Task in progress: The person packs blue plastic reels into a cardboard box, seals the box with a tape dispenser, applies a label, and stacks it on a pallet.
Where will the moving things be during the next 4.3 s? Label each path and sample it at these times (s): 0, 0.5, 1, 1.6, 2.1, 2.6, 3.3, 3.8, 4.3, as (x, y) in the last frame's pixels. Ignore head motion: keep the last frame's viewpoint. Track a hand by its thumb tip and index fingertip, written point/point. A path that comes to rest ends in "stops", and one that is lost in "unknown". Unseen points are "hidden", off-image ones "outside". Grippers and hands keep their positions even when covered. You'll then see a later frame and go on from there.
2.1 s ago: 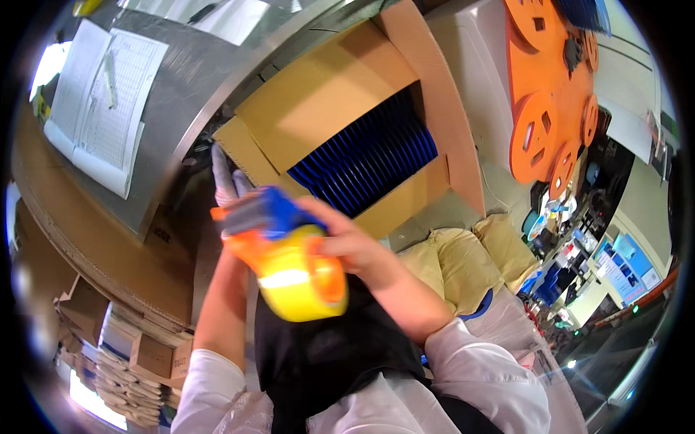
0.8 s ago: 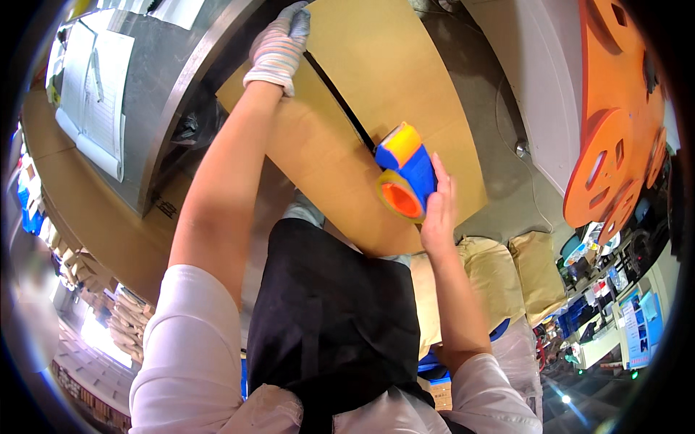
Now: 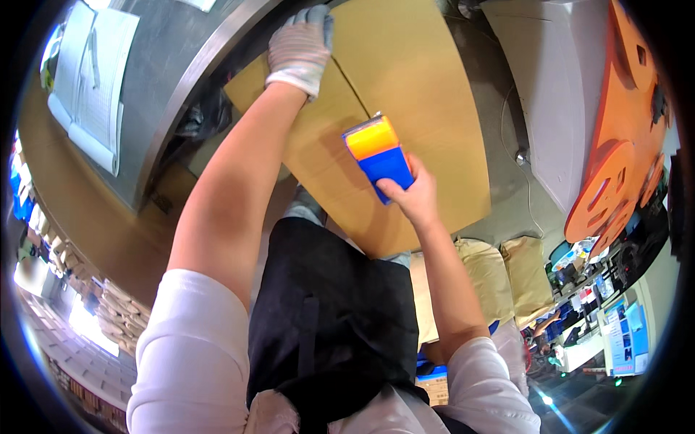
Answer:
cardboard box of blue reels: (367, 125) (363, 119) (363, 119) (363, 119) (363, 119) (371, 122) (366, 142) (376, 139) (372, 162)
orange and blue tape dispenser: (379, 155) (385, 160) (381, 159) (363, 131) (341, 93) (341, 96) (333, 129) (328, 125) (330, 140)
left hand: (323, 21)/(319, 9) (353, 101)/(368, 118) (372, 115)/(373, 125) (324, 59)/(325, 57) (304, 18)/(303, 10) (290, 10)/(286, 11) (282, 40)/(284, 41) (298, 54)/(280, 53) (310, 56)/(303, 48)
right hand: (373, 179)/(389, 160) (379, 184)/(389, 158) (376, 184)/(387, 159) (361, 157)/(376, 140) (333, 112)/(357, 106) (334, 117)/(355, 106) (327, 145)/(356, 142) (321, 138)/(351, 140) (326, 156)/(351, 147)

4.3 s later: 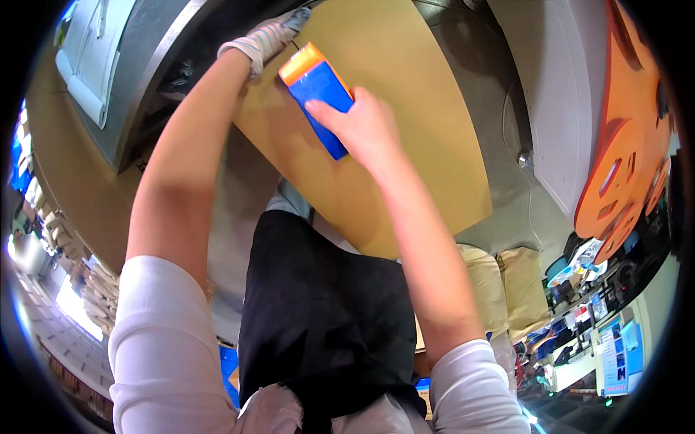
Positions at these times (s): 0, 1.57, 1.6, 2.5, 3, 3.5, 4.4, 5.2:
cardboard box of blue reels: (364, 130) (364, 148) (361, 151) (344, 136) (366, 129) (387, 118) (370, 135) (391, 157)
orange and blue tape dispenser: (318, 95) (437, 268) (438, 269) (425, 255) (447, 273) outside outside outside
left hand: (310, 17)/(305, 15) (409, 225)/(429, 212) (411, 234)/(431, 223) (423, 244)/(428, 234) (376, 144)/(401, 120) (339, 29)/(330, 9) (245, 28)/(248, 43) (331, 69)/(309, 64)
right hand: (311, 109)/(342, 109) (429, 275)/(440, 270) (432, 276)/(440, 272) (419, 254)/(418, 262) (438, 283)/(446, 279) (197, 11)/(191, 0) (448, 220)/(437, 222) (460, 250)/(449, 238)

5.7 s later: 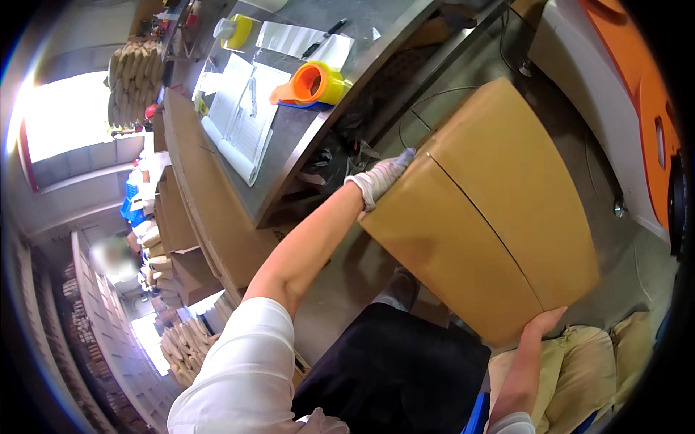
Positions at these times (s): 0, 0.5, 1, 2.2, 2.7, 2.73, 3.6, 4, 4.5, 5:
cardboard box of blue reels: (489, 212) (439, 194) (439, 194) (439, 194) (439, 194) (439, 194) (509, 243) (516, 252) stops
small white label: hidden (266, 42) (279, 44) (284, 41) (299, 79) (311, 90) (506, 346) (486, 322) (480, 316) (480, 315)
left hand: (412, 152)/(420, 168) (299, 142)/(295, 134) (309, 146)/(303, 132) (309, 145)/(304, 129) (311, 146)/(305, 129) (312, 144)/(306, 128) (521, 268)/(535, 245) (537, 259)/(552, 234) (538, 259)/(550, 230) unknown
right hand: (566, 308)/(559, 302) (522, 177)/(547, 160) (291, 42)/(280, 43) (292, 42)/(288, 37) (309, 85)/(316, 72) (319, 95)/(328, 83) (507, 346)/(508, 342) (485, 324)/(504, 310) (478, 317)/(499, 298) (476, 317)/(500, 301)

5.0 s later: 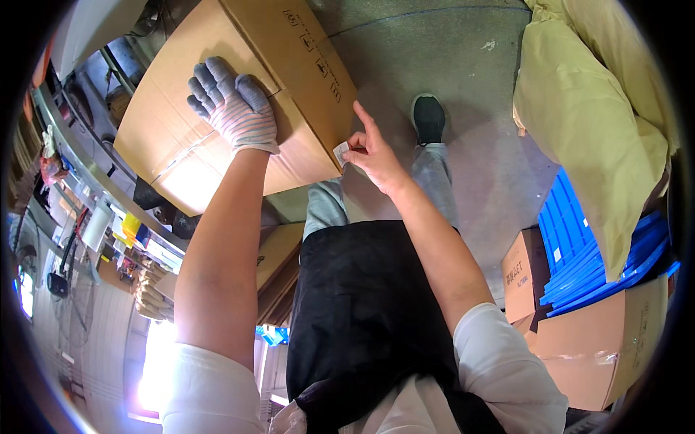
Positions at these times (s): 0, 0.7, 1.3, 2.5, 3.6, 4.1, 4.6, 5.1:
cardboard box of blue reels: (239, 107) (235, 108) (223, 114) (156, 168) (237, 293) (252, 341) (368, 348) (391, 360)
right hand: (343, 158)/(355, 107) (342, 151)/(373, 112) (342, 169)/(363, 149) (335, 27)/(357, 29) (609, 151)/(549, 95) (28, 261)/(127, 116) (250, 316)/(256, 285) (305, 327)/(310, 311)

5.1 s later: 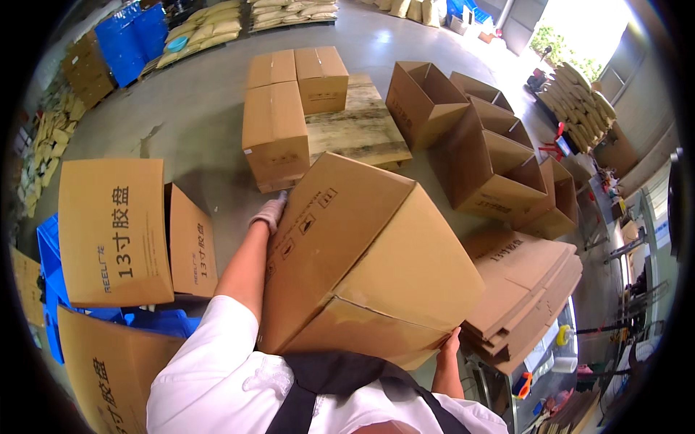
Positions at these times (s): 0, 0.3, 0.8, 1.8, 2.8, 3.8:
cardboard box of blue reels: (364, 266) (378, 211) (379, 176) (333, 133) (335, 119) (328, 117)
left hand: (283, 190)/(283, 208) (312, 145)/(310, 161) (349, 120)/(341, 133) (326, 105)/(321, 104) (305, 168)/(308, 181) (302, 153)/(299, 161)
right hand: (458, 327)/(448, 328) (461, 275)/(451, 274) (450, 248)/(442, 253) (358, 156)/(352, 170) (362, 99)/(366, 105) (356, 98)/(364, 97)

